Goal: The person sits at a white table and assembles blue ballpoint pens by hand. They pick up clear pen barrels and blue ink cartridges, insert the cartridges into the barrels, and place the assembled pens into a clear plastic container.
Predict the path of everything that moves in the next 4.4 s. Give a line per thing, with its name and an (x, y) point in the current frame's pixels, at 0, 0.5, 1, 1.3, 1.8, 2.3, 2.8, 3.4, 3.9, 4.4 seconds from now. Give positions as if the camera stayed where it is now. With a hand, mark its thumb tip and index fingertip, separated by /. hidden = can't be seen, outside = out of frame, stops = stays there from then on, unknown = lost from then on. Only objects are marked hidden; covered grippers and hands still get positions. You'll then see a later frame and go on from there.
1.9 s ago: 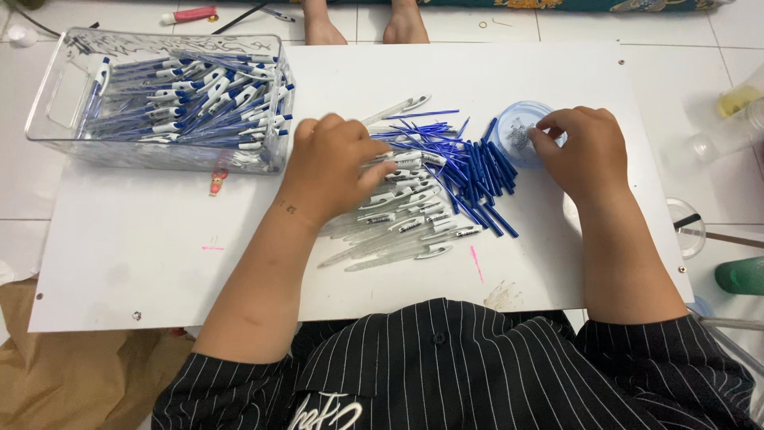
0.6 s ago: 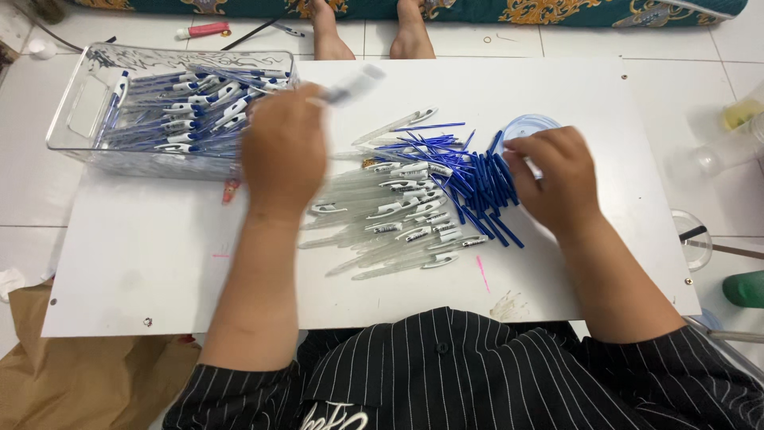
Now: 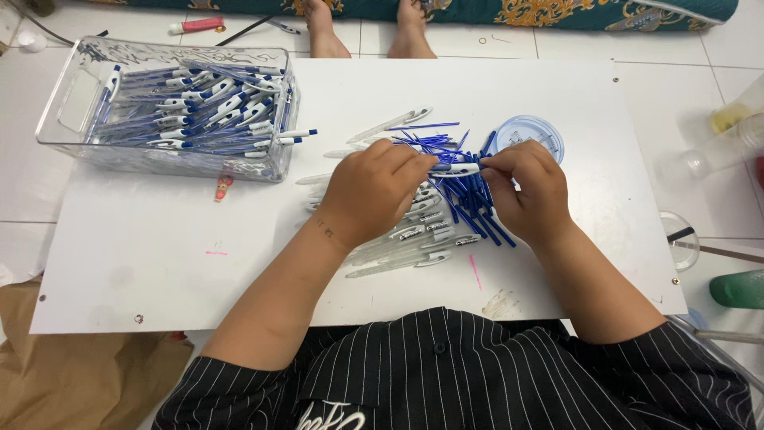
clear pen with white clip: (439, 171) (426, 159) (390, 130) (419, 160) (386, 129) (406, 156) (404, 143) (441, 190) (388, 166) (389, 162)
dark blue plastic tube: hidden (482, 161) (494, 174) hidden hidden hidden hidden hidden hidden hidden
thin blue ink cartridge: hidden hidden hidden hidden (473, 134) (466, 154) hidden hidden hidden hidden
left hand: (422, 172)/(429, 164) (406, 158)/(419, 153) (370, 137)/(381, 128) (401, 154)/(408, 152) (370, 135)/(379, 126) (390, 151)/(398, 149) (389, 144)/(399, 141) (428, 185)/(436, 179) (381, 186)/(390, 168) (272, 86)/(251, 147)
right hand: (490, 162)/(483, 162) (512, 151)/(496, 167) (494, 168)/(498, 173) (465, 174)/(467, 158) (522, 138)/(514, 140) (491, 149)/(483, 156) (473, 163)/(470, 154) (462, 181)/(457, 182) (535, 146)/(538, 138) (547, 129)/(548, 145)

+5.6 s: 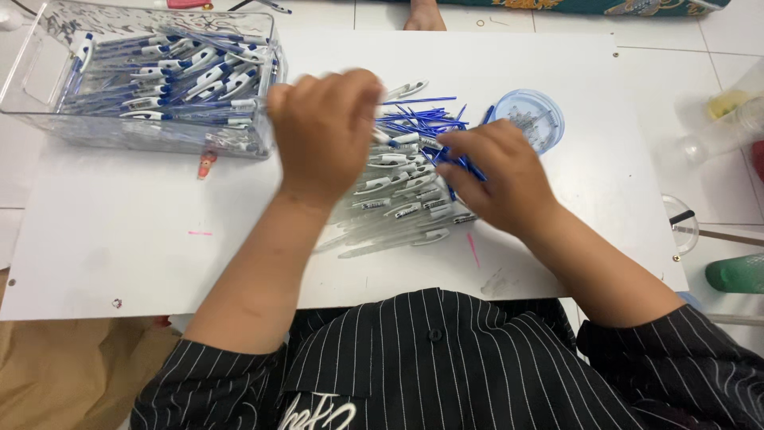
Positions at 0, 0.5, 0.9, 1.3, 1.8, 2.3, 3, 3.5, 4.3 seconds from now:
clear pen with white clip: (382, 136) (417, 146) (425, 132) (424, 130) (375, 105) (373, 103) (388, 120) (399, 125) (410, 143)
dark blue plastic tube: hidden hidden hidden (471, 134) (498, 101) (509, 102) (486, 120) hidden hidden
left hand: (375, 85)/(374, 93) (423, 122)/(408, 113) (401, 139)/(407, 128) (400, 133)/(408, 125) (360, 113)/(364, 113) (358, 114)/(362, 115) (371, 131)/(379, 123) (375, 126)/(391, 118) (388, 123)/(398, 128)
right hand: (440, 166)/(442, 144) (431, 161)/(426, 155) (470, 137)/(464, 136) (487, 123)/(473, 151) (537, 101)/(528, 130) (546, 89)/(533, 123) (486, 128)/(482, 131) (460, 129)/(455, 114) (431, 165)/(425, 142)

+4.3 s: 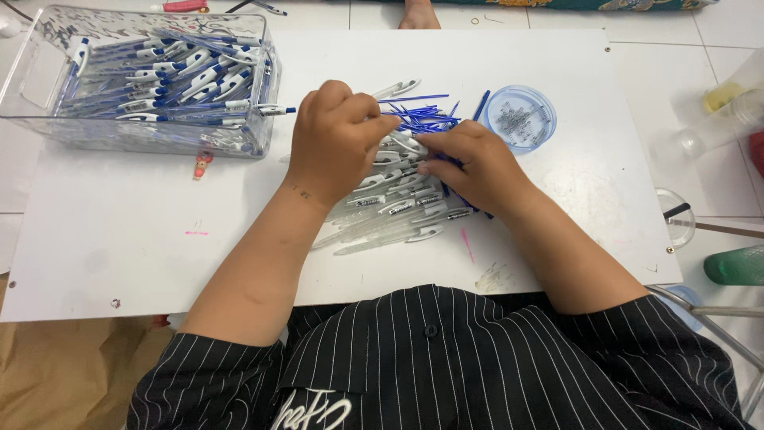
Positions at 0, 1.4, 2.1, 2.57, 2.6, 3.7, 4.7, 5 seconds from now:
clear pen with white clip: hidden hidden hidden (226, 89) (226, 89) (417, 137) (409, 126) (406, 126)
left hand: (381, 122)/(391, 126) (210, 43)/(213, 48) (217, 99)/(216, 129) (210, 70)/(193, 107) (201, 65)/(182, 104) (395, 136)/(400, 132) (387, 131)/(388, 127) (388, 128)/(388, 127)
right hand: (425, 162)/(418, 140) (446, 191)/(440, 193) (534, 96)/(526, 96) (542, 91)/(548, 82) (546, 90)/(551, 81) (459, 138)/(455, 144) (464, 133)/(459, 127) (469, 126)/(466, 124)

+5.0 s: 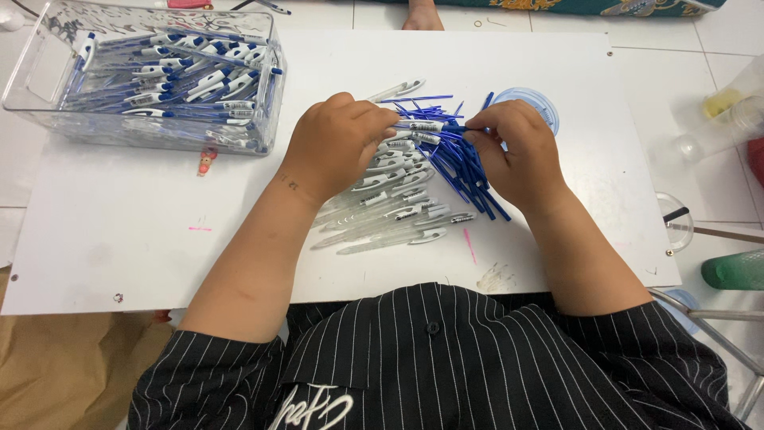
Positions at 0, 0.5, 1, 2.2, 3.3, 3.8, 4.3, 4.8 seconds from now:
clear pen with white clip: (411, 125) (414, 131) (409, 127) (408, 125) (418, 135) (392, 118) (398, 125) (414, 135)
dark blue plastic tube: hidden hidden hidden hidden (460, 133) (470, 118) (482, 136) hidden
left hand: (392, 126)/(392, 126) (397, 127)/(397, 123) (387, 128)/(392, 124) (389, 127)/(394, 121) (404, 136)/(410, 129) (378, 124)/(385, 112) (381, 133)/(387, 125) (375, 111)/(396, 133)
right hand: (473, 126)/(469, 124) (461, 135)/(457, 132) (471, 128)/(472, 149) (471, 134)/(471, 130) (474, 119)/(467, 138) (507, 104)/(504, 136) (491, 134)/(509, 152) (443, 154)/(440, 152)

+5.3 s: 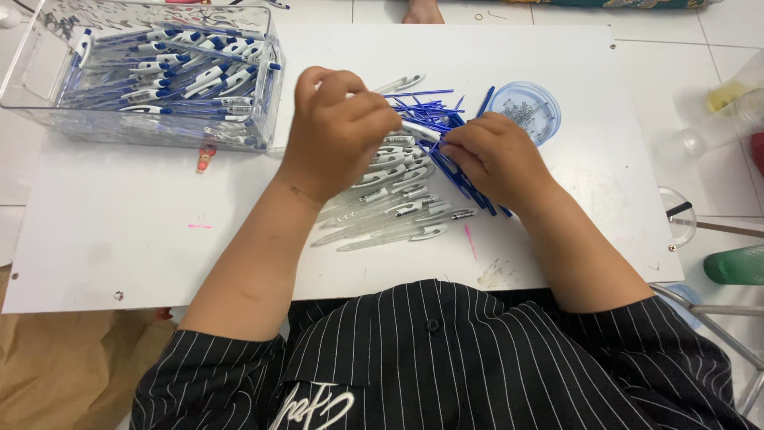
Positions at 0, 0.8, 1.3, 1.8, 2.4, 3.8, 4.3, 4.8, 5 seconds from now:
clear pen with white clip: (412, 128) (415, 128) (422, 140) (376, 131) (362, 126) hidden hidden hidden hidden
clear pen with white clip: hidden hidden hidden hidden hidden (418, 140) (423, 140) (372, 105) (378, 116)
dark blue plastic tube: hidden hidden hidden hidden hidden hidden hidden (487, 98) (480, 126)
left hand: (382, 107)/(392, 126) (382, 105)/(397, 129) (387, 108)/(399, 137) (370, 146)/(378, 131) (229, 87)/(235, 119) (411, 145)/(426, 111) (398, 139)/(409, 131) (353, 110)/(364, 101) (356, 116)/(365, 112)
right hand: (446, 147)/(447, 144) (439, 164)/(440, 126) (438, 156)/(443, 147) (516, 112)/(516, 99) (513, 109)/(518, 127) (451, 142)/(453, 137) (465, 134)/(459, 149) (529, 95)/(517, 126) (495, 122)/(510, 143)

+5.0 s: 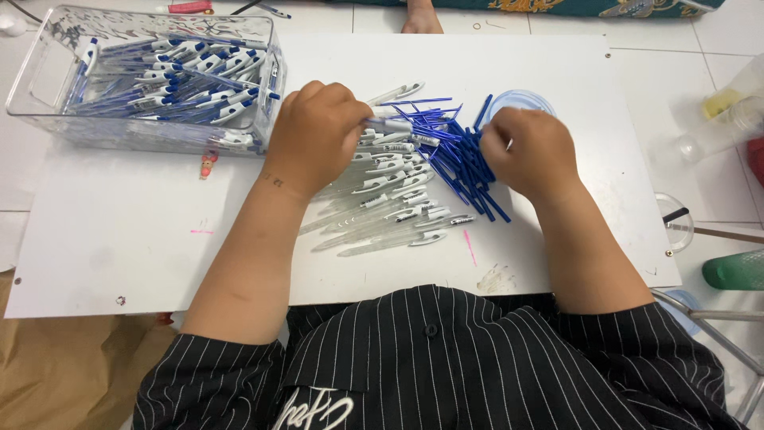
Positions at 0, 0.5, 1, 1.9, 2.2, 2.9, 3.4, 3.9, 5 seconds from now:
clear pen with white clip: (380, 123) (409, 144) (361, 104) (365, 112) (418, 150) (381, 137) (374, 137) (374, 137) hidden
left hand: (358, 124)/(367, 120) (378, 118)/(406, 125) (328, 106)/(350, 99) (346, 107)/(362, 110) (409, 144)/(425, 146) (394, 148)/(386, 133) (228, 103)/(244, 106) (225, 55)/(212, 90) (403, 145)/(422, 133)
right hand: (494, 130)/(509, 150) (431, 169)/(430, 157) (467, 142)/(463, 139) (468, 141)/(465, 138) (435, 163)/(435, 137) (524, 120)/(526, 110) (515, 113)/(526, 136) (504, 111)/(535, 64) (470, 120)/(467, 132)

